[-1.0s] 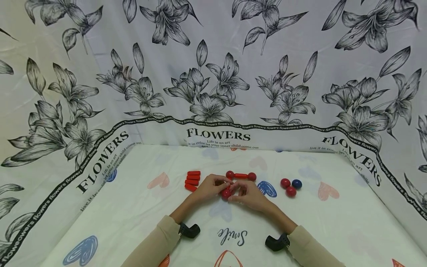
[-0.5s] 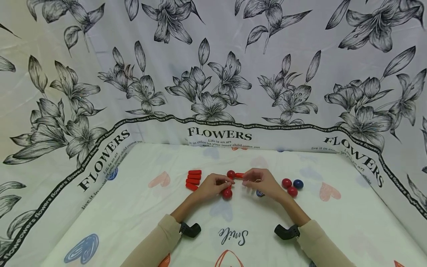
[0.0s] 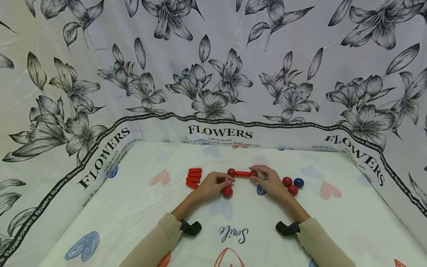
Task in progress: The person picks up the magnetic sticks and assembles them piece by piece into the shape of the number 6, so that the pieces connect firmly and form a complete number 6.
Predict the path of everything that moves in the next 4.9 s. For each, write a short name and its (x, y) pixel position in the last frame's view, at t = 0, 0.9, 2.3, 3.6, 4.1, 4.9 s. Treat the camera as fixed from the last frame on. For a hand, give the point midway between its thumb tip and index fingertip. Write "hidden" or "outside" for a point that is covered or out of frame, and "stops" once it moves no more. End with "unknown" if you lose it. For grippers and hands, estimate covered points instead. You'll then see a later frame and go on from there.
red magnetic stick: (195, 171) (195, 171) (196, 170) (204, 163) (214, 170) (221, 177)
left hand: (228, 183) (219, 174) (192, 168) (202, 166) (211, 173) (217, 181)

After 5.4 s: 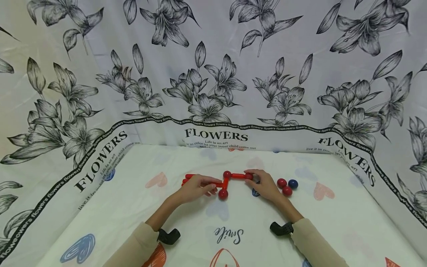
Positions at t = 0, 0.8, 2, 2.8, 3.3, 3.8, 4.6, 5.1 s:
red magnetic stick: (218, 185) (218, 192) (224, 203) (226, 194) stops
red magnetic stick-and-ball assembly: (227, 175) (227, 175) (227, 171) (228, 165) stops
left hand: (213, 186) (218, 196) (224, 210) (226, 200) stops
right hand: (241, 177) (241, 177) (241, 174) (242, 167) (245, 165) (255, 170) (275, 173) (277, 180)

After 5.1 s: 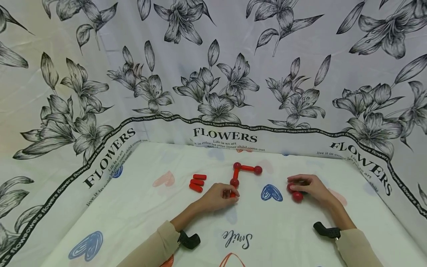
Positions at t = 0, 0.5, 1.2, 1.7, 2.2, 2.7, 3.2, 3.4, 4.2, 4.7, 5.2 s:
red magnetic ball: (292, 188) (291, 186) (291, 172) (281, 174) (265, 180) (248, 192) (242, 198) (241, 199) (236, 200) (236, 203) (234, 204)
right hand: (287, 185) (287, 183) (286, 171) (275, 173) (260, 180) (243, 193) (239, 200) (239, 202) (244, 193) (254, 168) (252, 166)

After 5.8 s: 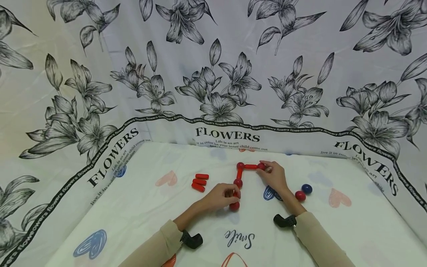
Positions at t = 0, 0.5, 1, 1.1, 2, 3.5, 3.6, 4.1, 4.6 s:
red magnetic stick: (202, 177) (202, 177) (202, 177) (202, 176) (202, 171) (248, 172) (249, 175) (248, 179) (248, 179)
left hand: (235, 200) (227, 187) (198, 170) (197, 173) (196, 171) (242, 173) (244, 174) (240, 173) (237, 182)

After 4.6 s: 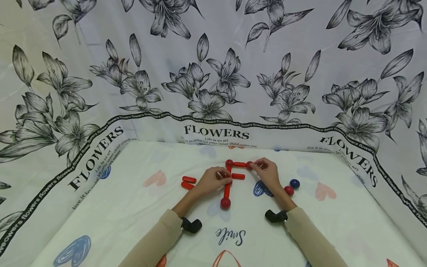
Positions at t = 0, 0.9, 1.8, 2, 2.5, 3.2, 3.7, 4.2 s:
right hand: (248, 165) (237, 176) (241, 184) (241, 184) (240, 184) (240, 184) (245, 180) (265, 172)

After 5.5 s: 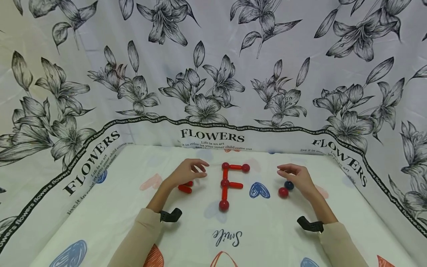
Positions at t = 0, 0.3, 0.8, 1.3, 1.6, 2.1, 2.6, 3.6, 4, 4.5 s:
red magnetic stick: (188, 183) (188, 183) (187, 182) (203, 175) (223, 181) (237, 195) stops
left hand: (202, 172) (182, 176) (180, 182) (198, 176) (217, 182) (233, 195) (227, 188) (225, 195) stops
right hand: (275, 170) (269, 172) (266, 172) (264, 173) (262, 174) (261, 174) (258, 175) (240, 189) (235, 195) (234, 197)

